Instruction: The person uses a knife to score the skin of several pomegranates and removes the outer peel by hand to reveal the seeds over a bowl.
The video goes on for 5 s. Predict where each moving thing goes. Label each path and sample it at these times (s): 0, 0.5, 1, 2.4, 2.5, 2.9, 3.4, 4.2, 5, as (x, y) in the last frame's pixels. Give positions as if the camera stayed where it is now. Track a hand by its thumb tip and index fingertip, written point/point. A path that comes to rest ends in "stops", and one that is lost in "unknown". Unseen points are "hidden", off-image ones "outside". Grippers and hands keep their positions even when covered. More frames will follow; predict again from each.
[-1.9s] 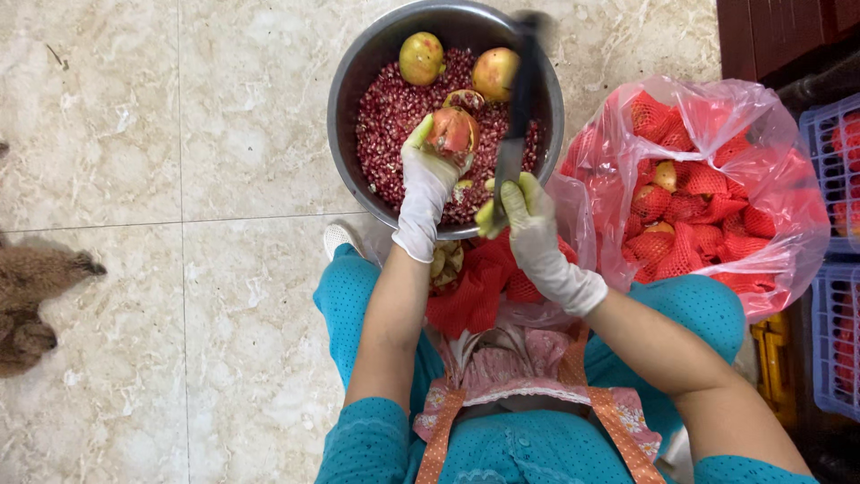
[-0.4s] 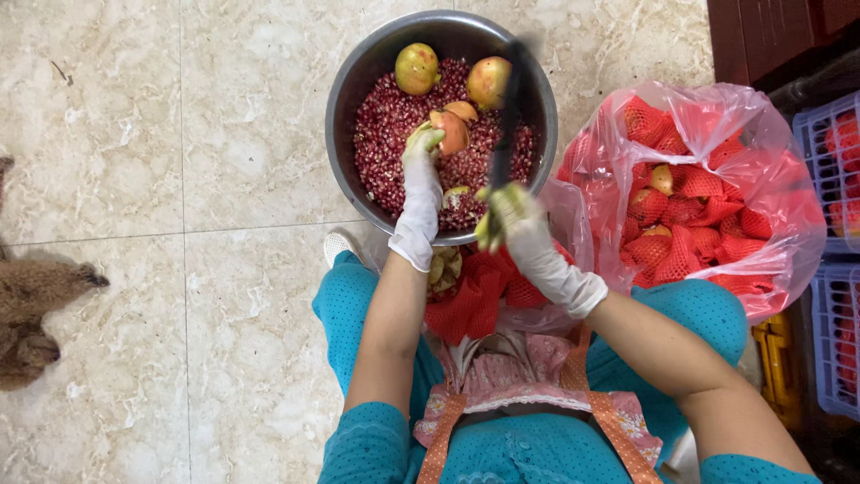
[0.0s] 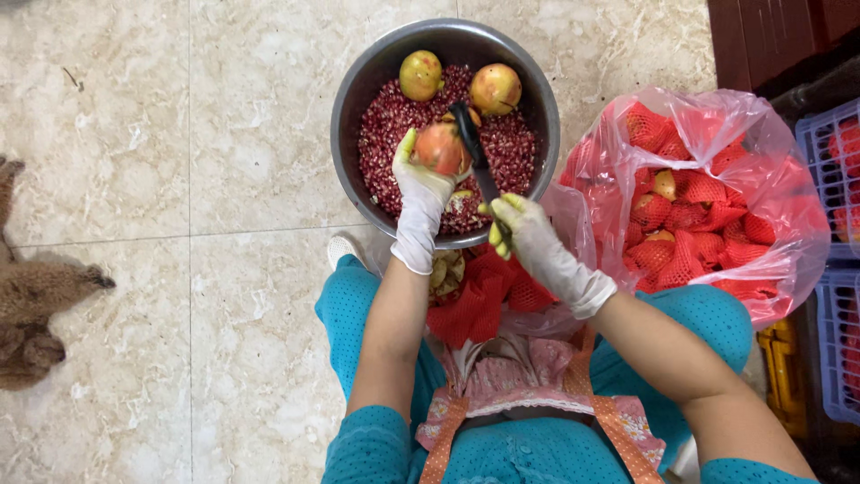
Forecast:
black-handled knife: (481, 168) (451, 192) (495, 156) (490, 150) (495, 154) (470, 168) (516, 123) (472, 143) (516, 201)
cut pomegranate half: (439, 149) (447, 142) (445, 139) (444, 142) (442, 136) (450, 137) (427, 127) (440, 152) (450, 145)
left hand: (412, 133)/(438, 125) (415, 141)/(431, 134) (420, 152)/(438, 136) (413, 134)/(432, 125) (414, 133)/(433, 123) (417, 127)/(430, 121) (407, 122)/(416, 116) (392, 127)/(454, 133) (435, 163)/(450, 118)
right hand: (497, 198)/(483, 208) (479, 217)/(472, 224) (482, 215)/(477, 220) (498, 201)/(487, 203) (495, 205)/(484, 207) (491, 207)/(482, 209) (521, 173)/(509, 178) (492, 195)/(490, 193) (463, 199)/(464, 187)

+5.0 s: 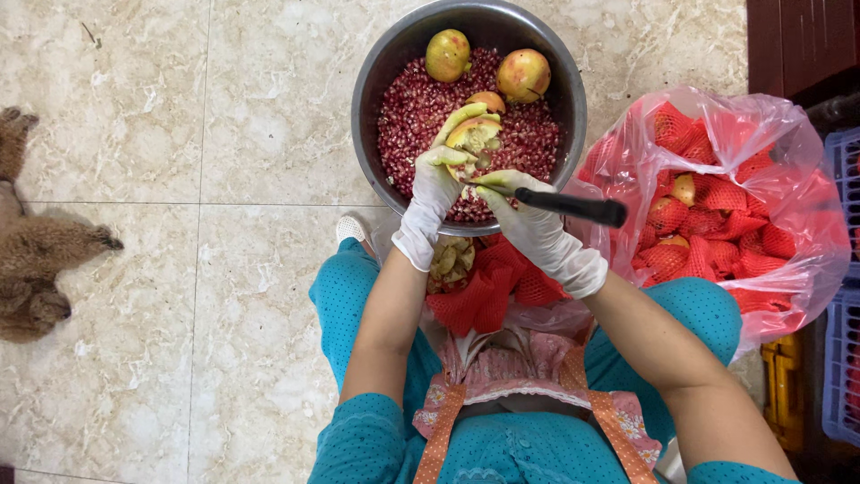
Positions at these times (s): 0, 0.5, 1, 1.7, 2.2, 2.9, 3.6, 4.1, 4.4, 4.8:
black-handled knife: (537, 199) (526, 201) (541, 174) (534, 170) (544, 159) (571, 141) (563, 156) (588, 139) (567, 156) (568, 146)
left hand: (457, 155)/(476, 110) (456, 165)/(474, 112) (456, 164)/(473, 112) (455, 167)/(479, 115) (461, 166)/(485, 118) (457, 164)/(482, 118) (460, 165)/(483, 115) (458, 130)/(474, 117) (464, 129)/(488, 127) (474, 138)/(488, 129)
right hand: (483, 193)/(485, 181) (485, 178)/(487, 167) (485, 174)/(485, 166) (483, 173)/(488, 164) (489, 165)/(491, 158) (506, 155)/(504, 151) (491, 166)/(490, 161) (523, 142)/(522, 142) (511, 146)/(513, 141) (514, 140)/(518, 132)

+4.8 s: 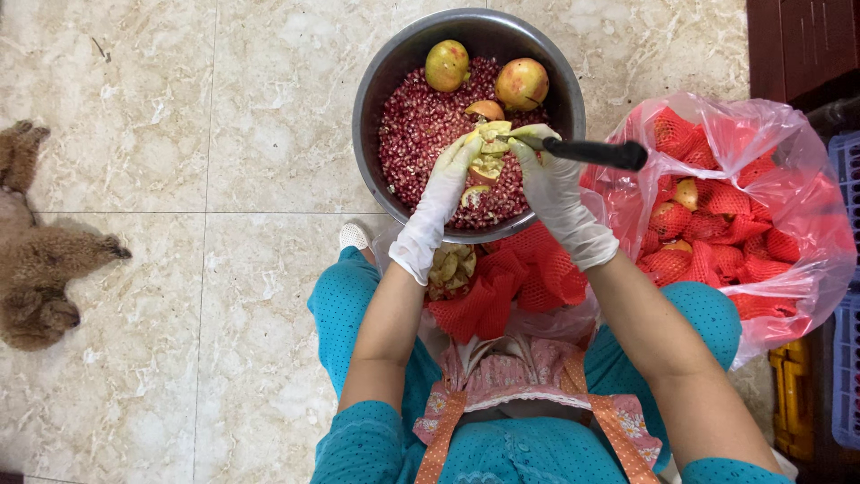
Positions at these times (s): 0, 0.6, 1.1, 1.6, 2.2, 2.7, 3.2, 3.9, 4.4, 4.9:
black-handled knife: (567, 149) (567, 162) (571, 152) (641, 126) (596, 141) (505, 173) (476, 188) (518, 151) (502, 160) (539, 111)
cut pomegranate half: (488, 148) (489, 149) (485, 154) (512, 200) hidden hidden hidden hidden hidden hidden
small pomegranate wedge: (474, 195) (474, 195) (474, 195) (474, 195) (452, 151) (456, 156) (452, 157) (456, 143) (464, 153) (508, 147)
left hand: (475, 142)/(488, 132) (482, 144)/(488, 127) (479, 149)/(487, 133) (511, 208)/(515, 190) (455, 156)/(453, 144) (443, 152)/(453, 141) (447, 150)/(459, 136) (445, 147)/(462, 140) (459, 149)/(460, 132) (479, 153)/(481, 131)
right hand: (513, 143)/(518, 135) (518, 148)/(520, 140) (516, 157)/(518, 149) (559, 155)/(553, 156) (545, 186)/(546, 177) (482, 222)/(482, 221) (487, 215)/(485, 215) (494, 205)/(491, 209) (505, 193)/(503, 187) (520, 152)/(534, 142)

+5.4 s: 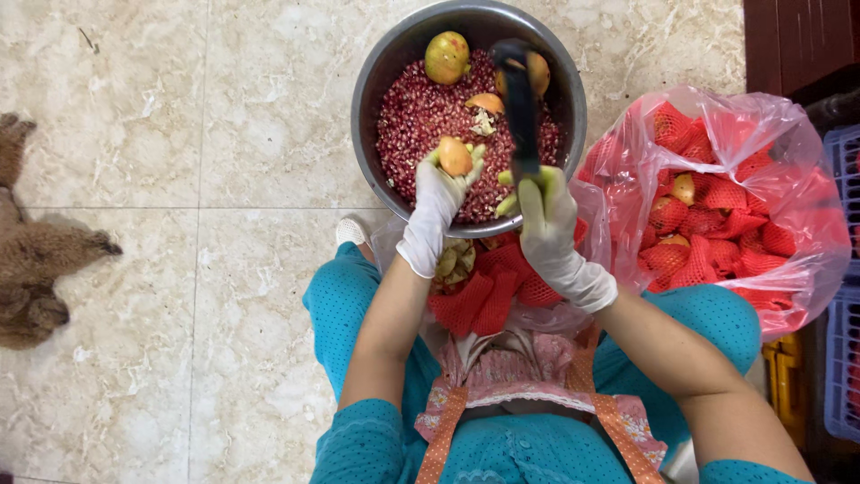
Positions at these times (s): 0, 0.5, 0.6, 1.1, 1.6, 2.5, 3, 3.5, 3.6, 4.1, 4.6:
black-handled knife: (523, 141) (488, 168) (508, 122) (540, 109) (622, 93) (586, 173) (561, 176) (585, 160) (578, 164) (595, 132) (601, 127)
small pomegranate wedge: (454, 156) (462, 154) (468, 151) (511, 157) (491, 144) (487, 147) (487, 150) (489, 150) (492, 153) (495, 153) (492, 161)
left hand: (442, 147)/(465, 141) (455, 145)/(466, 136) (466, 150)/(471, 139) (478, 152)/(482, 139) (496, 161)/(484, 118) (498, 162)/(484, 123) (501, 166)/(484, 127) (498, 167)/(487, 125) (498, 168)/(489, 126) (503, 171)/(496, 127) (504, 180)/(498, 137)
right hand: (515, 183)/(509, 179) (504, 193)/(492, 183) (505, 177)/(503, 168) (523, 157)/(526, 153) (555, 134)/(551, 127) (527, 158)/(527, 145) (517, 164)/(515, 149) (526, 154)/(526, 140) (524, 154)/(525, 140) (541, 138)/(533, 132) (557, 131)/(544, 128)

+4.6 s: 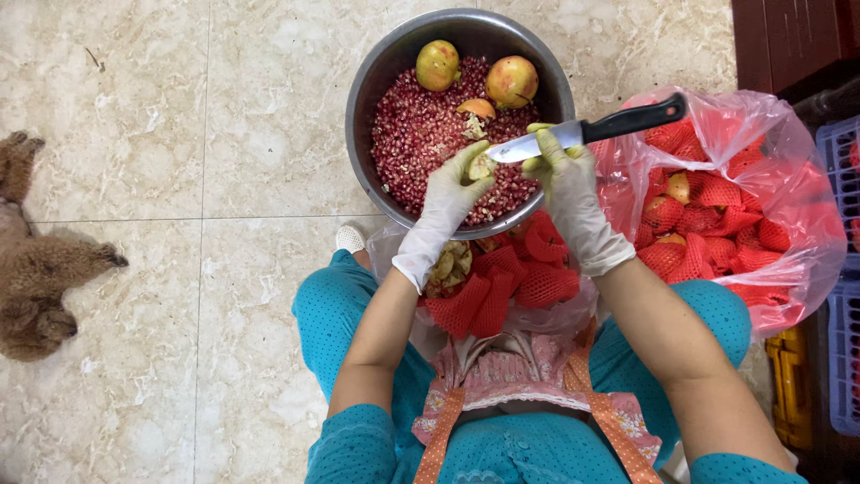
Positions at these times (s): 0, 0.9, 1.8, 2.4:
black-handled knife: (586, 130) (608, 136) (598, 138) (599, 136)
small pomegranate wedge: (481, 167) (498, 241) hidden hidden
left hand: (495, 185)/(487, 143) (495, 250)/(493, 221) (428, 151)/(428, 138) (439, 129)/(449, 124)
right hand: (543, 135)/(530, 133) (551, 145)/(547, 139) (543, 157)/(538, 151) (543, 157)/(538, 151)

